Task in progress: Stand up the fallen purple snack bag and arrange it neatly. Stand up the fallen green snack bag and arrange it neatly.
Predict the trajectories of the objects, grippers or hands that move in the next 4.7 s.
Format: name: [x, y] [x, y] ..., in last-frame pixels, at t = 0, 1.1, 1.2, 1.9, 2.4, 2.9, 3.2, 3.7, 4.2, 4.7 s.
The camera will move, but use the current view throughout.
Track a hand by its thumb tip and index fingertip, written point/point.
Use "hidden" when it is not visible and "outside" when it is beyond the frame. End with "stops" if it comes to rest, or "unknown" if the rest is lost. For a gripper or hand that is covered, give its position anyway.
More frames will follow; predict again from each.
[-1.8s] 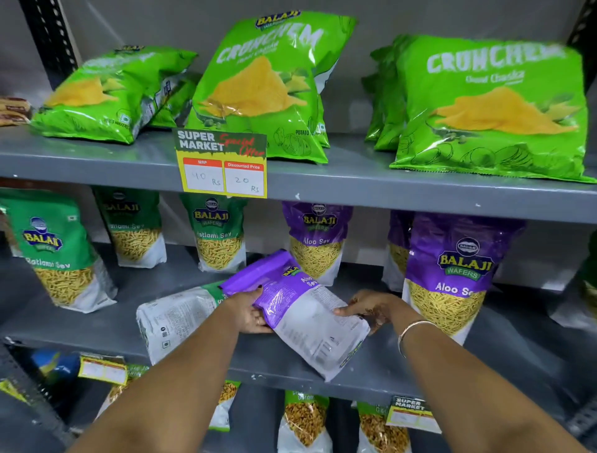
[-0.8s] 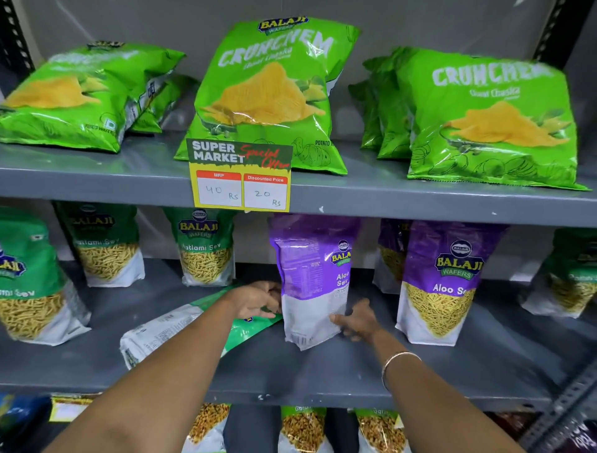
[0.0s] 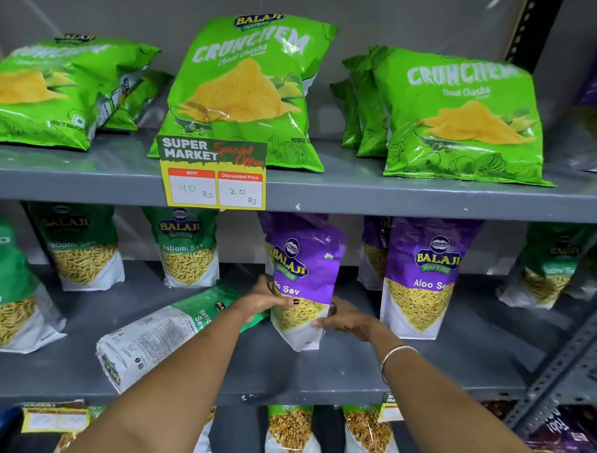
green Ratlami Sev snack bag: [173, 332] [154, 343] [148, 342] [136, 272] [143, 273] [152, 284] [158, 279] [174, 272] stops
green Ratlami Sev snack bag: [21, 294] [21, 294] [21, 294] [21, 294] [21, 294] [21, 294] [21, 294] [21, 294] [21, 294] [11, 277]
left hand: [298, 306]/[277, 284] [144, 324]/[144, 338] [139, 328]/[130, 341] [137, 314]/[138, 292] [136, 332]/[146, 305] [141, 312]/[144, 303] [154, 311]/[150, 280] [154, 305]/[145, 295] [88, 332]/[70, 343] outside
right hand: [315, 326]/[312, 308] [230, 318]/[225, 325] [232, 315]/[224, 319] [186, 236]/[192, 228] [169, 312]/[178, 314] [158, 333]/[188, 304] [137, 336]/[175, 297] [192, 317]/[196, 287] [181, 350]/[192, 344] outside/[46, 310]

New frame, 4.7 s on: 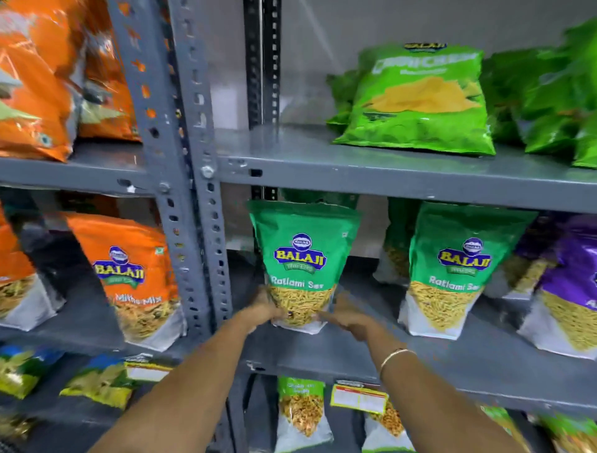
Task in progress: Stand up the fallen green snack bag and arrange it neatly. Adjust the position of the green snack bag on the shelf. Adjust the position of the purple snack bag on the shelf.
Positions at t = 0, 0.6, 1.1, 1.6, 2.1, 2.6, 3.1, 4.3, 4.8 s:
purple Aloo Sev snack bag: [574, 294] [574, 294] [574, 294] [574, 294] [574, 294] [574, 294] [574, 294] outside outside
green Ratlami Sev snack bag: [455, 271] [455, 271] [455, 271] [455, 271] [458, 280] [473, 307] [475, 309] stops
green Ratlami Sev snack bag: [301, 266] [308, 290] [310, 292] [291, 292] stops
left hand: [288, 317]/[270, 299] [296, 344]/[278, 316] [293, 357]/[277, 325] [410, 343]/[382, 329] [435, 320]/[420, 309] [450, 351]/[422, 331] [444, 377]/[400, 351] outside/[559, 323] outside/[584, 348]
right hand: [310, 321]/[319, 297] [318, 345]/[326, 322] [321, 346]/[338, 318] [450, 328]/[476, 318] [457, 320]/[458, 303] [477, 355]/[479, 329] [489, 357]/[490, 333] outside outside

